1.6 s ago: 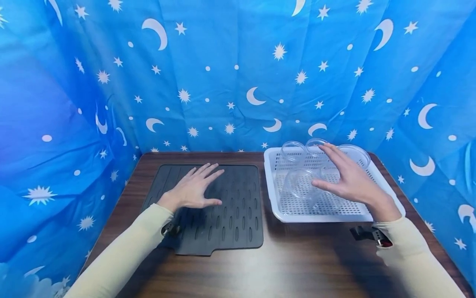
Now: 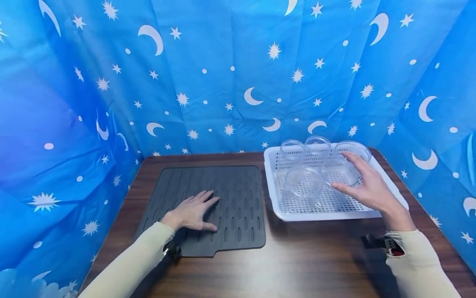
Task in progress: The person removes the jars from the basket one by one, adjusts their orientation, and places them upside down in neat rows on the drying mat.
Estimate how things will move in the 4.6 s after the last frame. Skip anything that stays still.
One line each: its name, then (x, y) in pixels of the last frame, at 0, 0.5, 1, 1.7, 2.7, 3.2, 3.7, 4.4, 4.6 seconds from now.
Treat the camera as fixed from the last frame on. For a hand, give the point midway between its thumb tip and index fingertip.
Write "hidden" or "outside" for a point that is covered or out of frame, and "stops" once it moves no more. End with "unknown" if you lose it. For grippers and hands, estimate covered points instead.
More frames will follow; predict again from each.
right hand: (341, 168) (346, 171) (350, 172) (348, 174) (342, 182) (343, 182) (347, 180) (348, 173) (348, 169)

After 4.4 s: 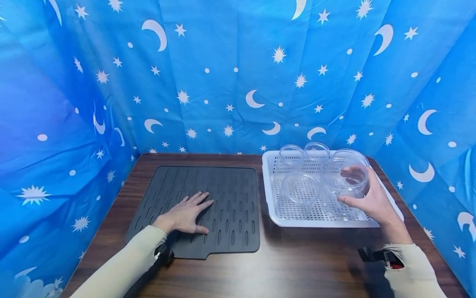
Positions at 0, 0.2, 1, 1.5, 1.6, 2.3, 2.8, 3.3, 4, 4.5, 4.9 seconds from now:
clear plastic jar: (338, 185) (339, 184) (334, 175) (329, 168) (326, 166) (306, 156) (291, 153) (276, 155) (266, 158) stops
right hand: (345, 182) (346, 177) (331, 165) (329, 159) (328, 158) (306, 151) (289, 150) (271, 154) (255, 165) (256, 162) (277, 141)

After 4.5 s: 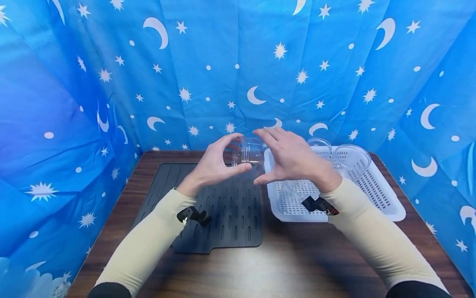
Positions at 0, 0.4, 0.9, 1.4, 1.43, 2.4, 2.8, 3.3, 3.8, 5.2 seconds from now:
clear plastic jar: (266, 155) (265, 154) (266, 151) (266, 150) (266, 150) (270, 138) (264, 135) (256, 141) (250, 148) (241, 158)
left hand: (251, 150) (247, 147) (244, 143) (243, 142) (243, 142) (232, 157) (222, 181) (210, 196) (208, 204) (208, 204)
right hand: (258, 158) (278, 136) (304, 132) (298, 146) (297, 147) (295, 132) (290, 126) (274, 128) (260, 136) (245, 147)

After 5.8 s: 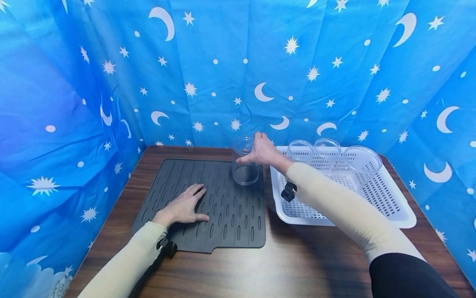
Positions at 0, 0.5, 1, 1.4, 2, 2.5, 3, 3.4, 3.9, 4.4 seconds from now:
right hand: (250, 148) (249, 150) (250, 144) (259, 135) (275, 129) (294, 144) (311, 162) (317, 174) (321, 182) (320, 185)

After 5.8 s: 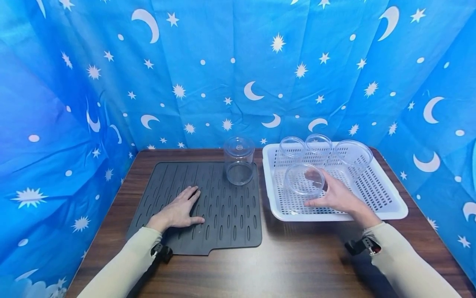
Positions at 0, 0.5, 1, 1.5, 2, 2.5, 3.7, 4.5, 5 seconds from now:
clear plastic jar: (302, 186) (305, 184) (309, 181) (311, 174) (305, 161) (290, 157) (270, 161) (266, 162) (265, 161)
right hand: (308, 187) (312, 185) (317, 179) (316, 167) (308, 158) (289, 155) (260, 162) (256, 158) (289, 123)

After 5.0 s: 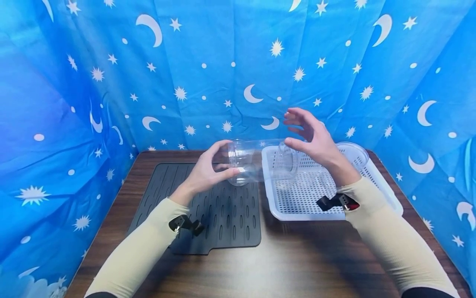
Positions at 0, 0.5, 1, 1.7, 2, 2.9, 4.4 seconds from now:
clear plastic jar: (264, 161) (263, 157) (262, 156) (266, 159) (265, 158) (261, 155) (239, 176)
left hand: (240, 155) (240, 152) (239, 153) (241, 154) (240, 153) (211, 187) (206, 205)
right hand: (288, 125) (296, 136) (296, 149) (292, 156) (291, 155) (286, 140) (243, 164)

